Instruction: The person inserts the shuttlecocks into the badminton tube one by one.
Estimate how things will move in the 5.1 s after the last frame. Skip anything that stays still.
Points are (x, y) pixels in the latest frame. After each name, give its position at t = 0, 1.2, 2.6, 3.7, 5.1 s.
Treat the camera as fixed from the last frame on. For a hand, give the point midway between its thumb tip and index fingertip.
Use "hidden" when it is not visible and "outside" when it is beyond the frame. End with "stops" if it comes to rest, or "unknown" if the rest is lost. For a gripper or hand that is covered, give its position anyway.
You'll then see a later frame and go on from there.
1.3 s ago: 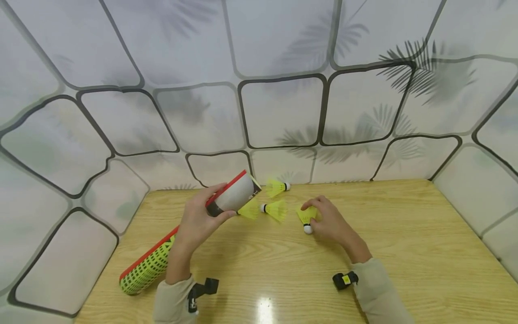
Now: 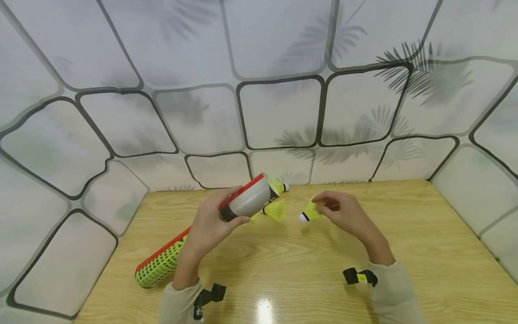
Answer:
red, white and green badminton tube: (206, 231) (222, 229) (234, 229) (233, 227) (231, 226)
yellow shuttlecock: (311, 212) (321, 192) (315, 185) (299, 181) hidden
left hand: (246, 205) (262, 208) (271, 211) (268, 208) (267, 208)
right hand: (314, 206) (329, 189) (328, 187) (306, 194) (299, 199)

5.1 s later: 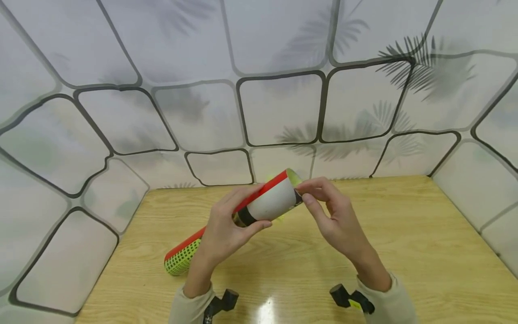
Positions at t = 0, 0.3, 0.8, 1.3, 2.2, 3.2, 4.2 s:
red, white and green badminton tube: (232, 223) (232, 222) (208, 221) (185, 229) (156, 244) (158, 241) (192, 230)
yellow shuttlecock: hidden hidden (249, 210) (249, 210) (244, 209) (243, 198) (279, 187)
left hand: (268, 205) (265, 204) (241, 195) (222, 193) (195, 197) (196, 197) (230, 196)
right hand: (301, 195) (301, 196) (295, 195) (277, 199) (249, 205) (244, 197) (285, 187)

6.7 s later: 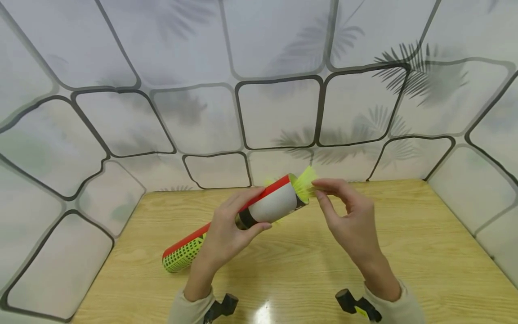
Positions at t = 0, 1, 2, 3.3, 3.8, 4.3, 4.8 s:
red, white and green badminton tube: (235, 223) (233, 223) (231, 222) (198, 225) (183, 228) stops
left hand: (268, 209) (268, 208) (266, 209) (235, 199) (222, 197) stops
right hand: (314, 191) (300, 199) (299, 200) (295, 192) (284, 198) (275, 206) (271, 209)

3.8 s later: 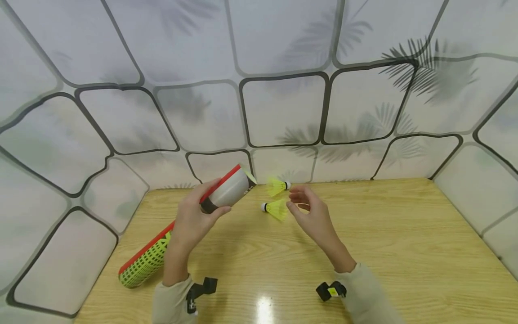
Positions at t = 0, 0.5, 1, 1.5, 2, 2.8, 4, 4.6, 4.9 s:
red, white and green badminton tube: (187, 226) (185, 227) (186, 228) (192, 227) (204, 223) (220, 221) (235, 221) stops
yellow shuttlecock: (274, 209) (274, 209) (271, 210) (281, 204) (299, 187) (320, 174) (313, 176) (302, 179) (300, 180)
left hand: (226, 195) (225, 196) (226, 196) (231, 196) (240, 197) (254, 200) (268, 205) unknown
right hand: (288, 197) (278, 204) (275, 208) (286, 201) (303, 184) (330, 172) (324, 179) (310, 183) (306, 185)

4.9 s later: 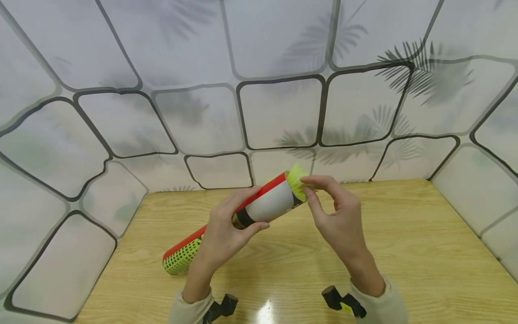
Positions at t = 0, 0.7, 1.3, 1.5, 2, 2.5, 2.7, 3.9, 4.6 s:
red, white and green badminton tube: (233, 223) (230, 222) (228, 223) (228, 222) (225, 222) (206, 222) (194, 225) (184, 226) (186, 229)
yellow shuttlecock: (275, 189) (275, 189) (275, 189) (275, 189) (275, 189) (275, 189) (275, 189) (281, 187) (298, 195)
left hand: (266, 208) (264, 207) (264, 208) (263, 208) (260, 207) (241, 200) (232, 198) (222, 197) (224, 199)
right hand: (303, 187) (295, 194) (291, 198) (290, 199) (288, 198) (294, 187) (289, 187) (278, 188) (301, 194)

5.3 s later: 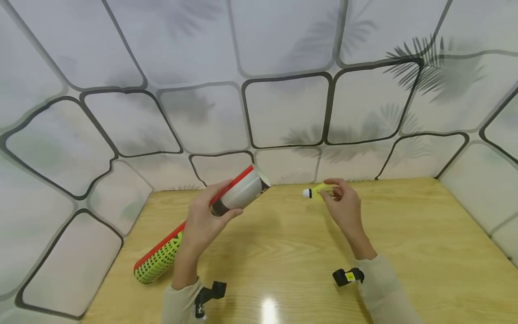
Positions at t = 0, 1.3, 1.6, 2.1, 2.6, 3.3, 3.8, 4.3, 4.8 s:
red, white and green badminton tube: (202, 224) (228, 226) (236, 227) (242, 227) (242, 226) (241, 225) (240, 226) (245, 226) (260, 230)
yellow shuttlecock: (319, 191) (341, 174) (337, 175) (326, 180) (314, 184) (306, 184) hidden hidden hidden
left hand: (238, 197) (265, 206) (272, 209) (278, 210) (277, 209) (277, 210) (277, 213) (283, 213) (307, 218)
right hand: (322, 187) (353, 172) (349, 173) (335, 182) (323, 186) (311, 193) (307, 202) (313, 202) (345, 198)

